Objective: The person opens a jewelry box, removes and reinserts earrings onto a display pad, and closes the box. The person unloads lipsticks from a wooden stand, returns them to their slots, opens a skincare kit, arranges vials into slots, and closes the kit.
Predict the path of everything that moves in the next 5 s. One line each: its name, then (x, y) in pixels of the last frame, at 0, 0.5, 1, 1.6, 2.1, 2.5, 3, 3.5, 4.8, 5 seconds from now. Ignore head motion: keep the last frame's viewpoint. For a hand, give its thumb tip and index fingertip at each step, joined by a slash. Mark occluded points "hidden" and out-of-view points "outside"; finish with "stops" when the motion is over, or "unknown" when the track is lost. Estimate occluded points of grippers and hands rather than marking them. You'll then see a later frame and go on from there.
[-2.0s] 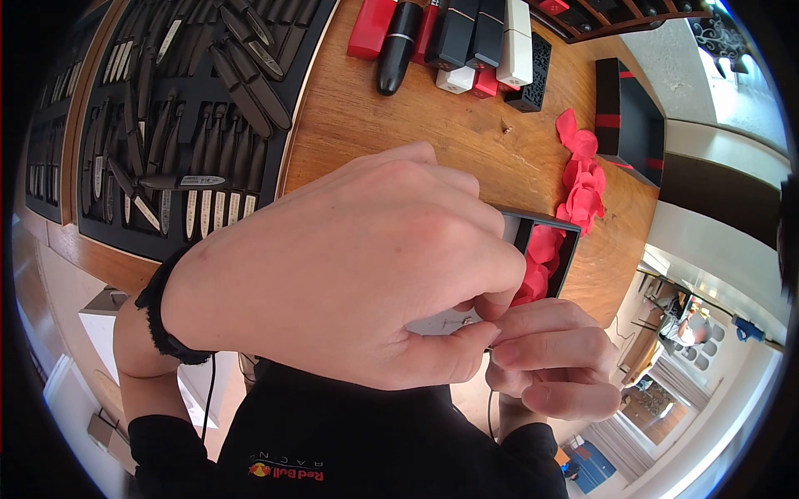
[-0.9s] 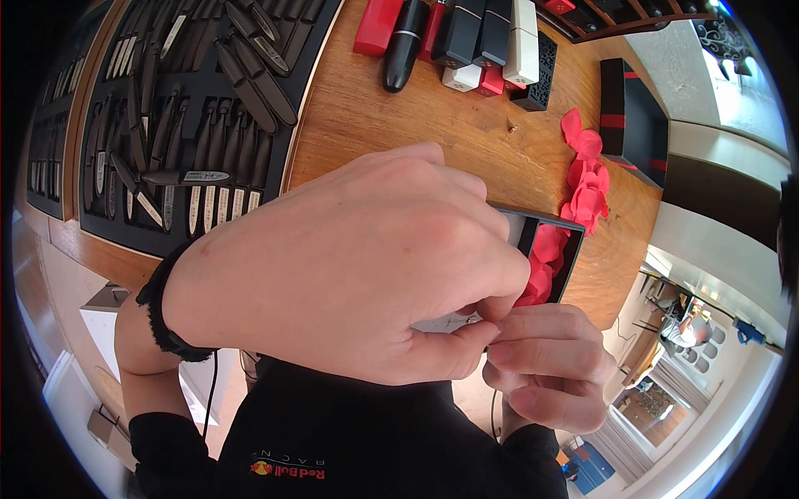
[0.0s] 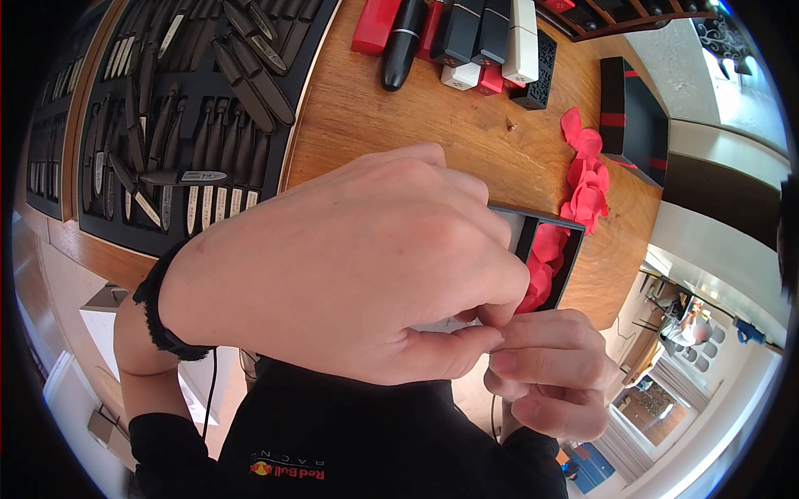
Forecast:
small gold stud earring: (512, 126) (512, 126) (512, 126) (512, 126) (512, 126) hidden hidden hidden (513, 125) (519, 146)
right hand: (468, 365)/(517, 406) (477, 391)/(503, 401) (467, 360)/(514, 406) (465, 361)/(511, 406) (466, 374)/(501, 394) (426, 341)/(431, 332) (422, 348)/(417, 337) (420, 353)/(409, 343) (534, 131)/(528, 108) (533, 132)/(527, 119)

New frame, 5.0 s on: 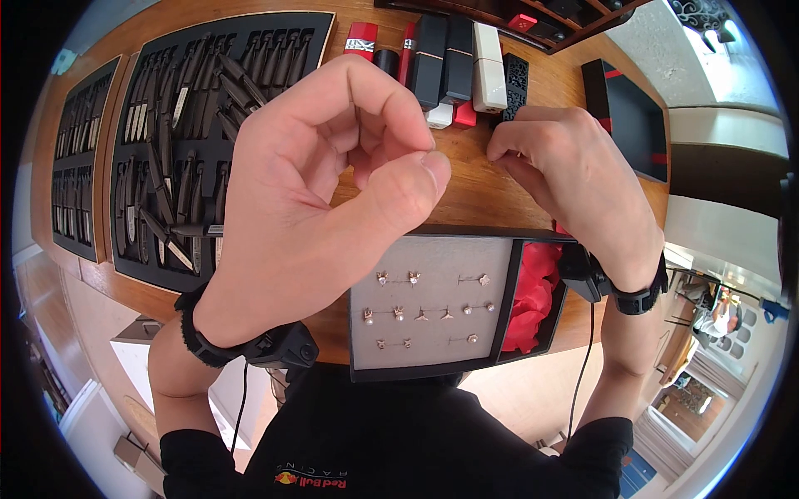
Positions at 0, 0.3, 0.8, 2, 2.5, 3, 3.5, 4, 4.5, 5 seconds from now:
small gold stud earring: (496, 175) (503, 213) (492, 261) (480, 281) (484, 279) (494, 266) (492, 267) (484, 260) (480, 261) (481, 266)
left hand: (423, 179)/(412, 150) (462, 251)/(455, 216) (468, 275)/(468, 252) (454, 289)/(464, 273) (454, 290)/(476, 276) (467, 267)/(476, 256) (465, 284)/(476, 256) (444, 275)/(466, 251) stops
right hand: (515, 156)/(507, 145) (514, 220)/(514, 207) (493, 274)/(496, 252) (487, 298)/(504, 265) (488, 290)/(506, 264) (486, 290)/(493, 240) (485, 283)/(495, 262) (521, 269)/(541, 233) (530, 290)/(564, 259) (528, 294)/(570, 256)

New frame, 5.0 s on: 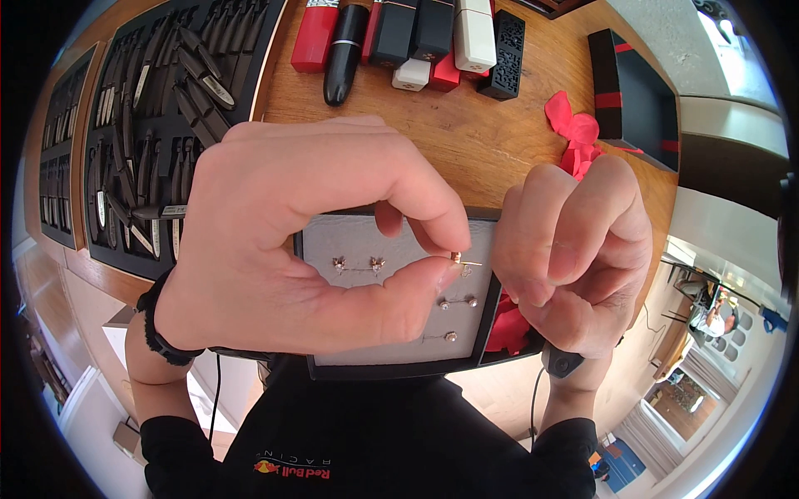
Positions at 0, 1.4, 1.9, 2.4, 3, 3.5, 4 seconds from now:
small gold stud earring: (457, 258) (454, 269) (454, 270) (455, 273) (456, 276) stops
left hand: (410, 273)/(432, 243) (410, 280)/(434, 260) stops
right hand: (517, 298)/(576, 252) (522, 298)/(597, 245) (516, 315)/(596, 246) (510, 317)/(585, 252) (512, 326)/(582, 258) (520, 324)/(596, 269) (524, 324)/(594, 271)

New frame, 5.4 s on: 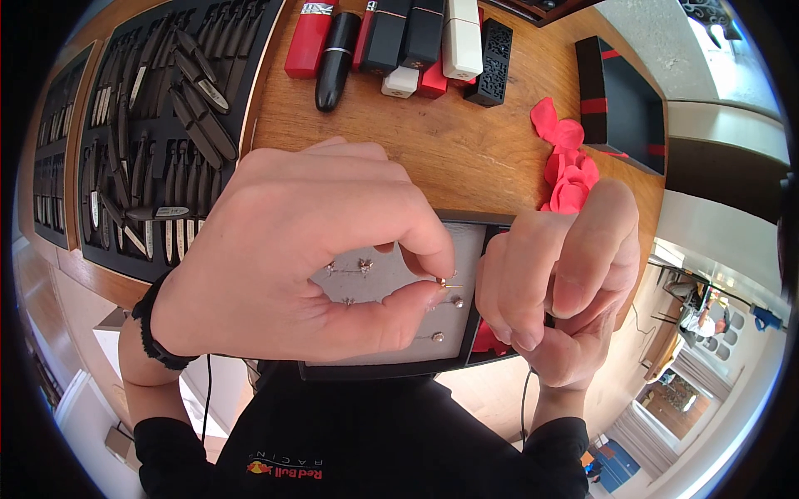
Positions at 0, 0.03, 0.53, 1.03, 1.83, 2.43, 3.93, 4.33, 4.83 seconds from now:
left hand: (413, 293)/(426, 276) (413, 293)/(426, 276) (408, 292)/(421, 277) (407, 294)/(424, 280) (408, 297)/(423, 278) (410, 298)/(425, 277) (391, 289)/(416, 280) (386, 282)/(412, 272) (386, 270)/(417, 251)
right hand: (497, 356)/(582, 276) (497, 356)/(582, 278) (490, 350)/(577, 284) (483, 353)/(576, 289) (477, 365)/(565, 298) (476, 361)/(560, 301) (530, 253)/(588, 168) (498, 244)/(544, 167) (503, 268)/(549, 200)

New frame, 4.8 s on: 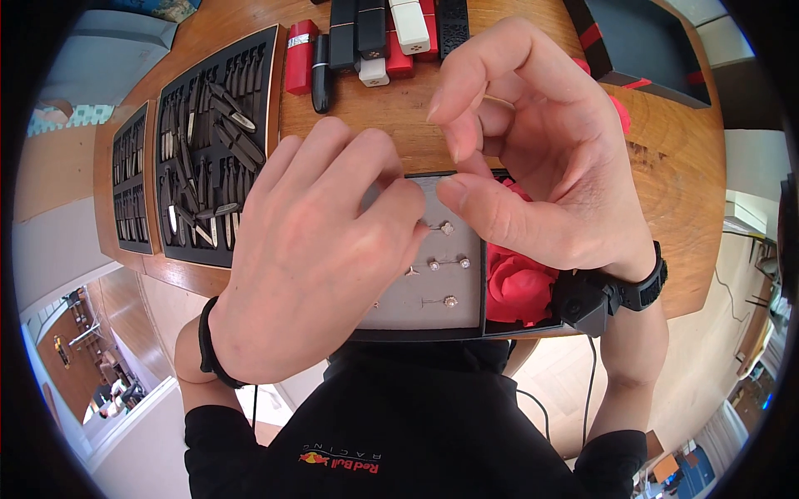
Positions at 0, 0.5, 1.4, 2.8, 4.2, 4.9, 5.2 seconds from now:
left hand: (379, 231)/(392, 207) (376, 242)/(385, 227) (375, 252)/(380, 235) (375, 247)/(387, 220) (379, 120)/(358, 118) (352, 125)/(337, 144) (358, 128)/(345, 148)
right hand: (449, 205)/(433, 115) (450, 211)/(428, 130) (455, 223)/(426, 129) (445, 217)/(415, 145) (461, 172)/(452, 79) (616, 78)/(625, 43) (609, 202)/(592, 105)

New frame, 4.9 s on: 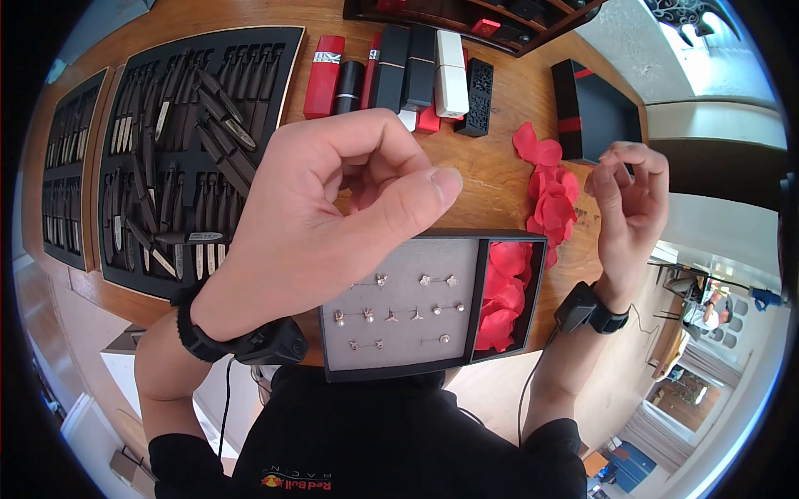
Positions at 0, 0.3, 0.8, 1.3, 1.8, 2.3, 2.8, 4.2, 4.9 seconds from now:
large bunch of red fabric petals: (549, 190) (549, 190) (548, 193) (559, 220) (556, 285) (508, 288) (501, 286) (510, 294) (510, 294)
small bunch of red fabric petals: hidden hidden hidden hidden (569, 228) (569, 228) (569, 228) (560, 243) (531, 304)
left hand: (437, 192)/(413, 205) (440, 196)/(416, 209) (441, 199)/(413, 210) (441, 197)/(412, 212) (441, 199)/(407, 212) (446, 206)/(414, 216) (446, 209)/(412, 218) (454, 216)/(418, 223) (462, 242)/(431, 239)
right hand: (597, 172)/(616, 153) (560, 253)/(568, 183) (544, 224)/(525, 148) (567, 218)/(561, 200) (560, 288)/(553, 272) (504, 323)/(507, 287) (502, 322)/(493, 286) (559, 268)/(557, 250) (552, 266)/(551, 259)

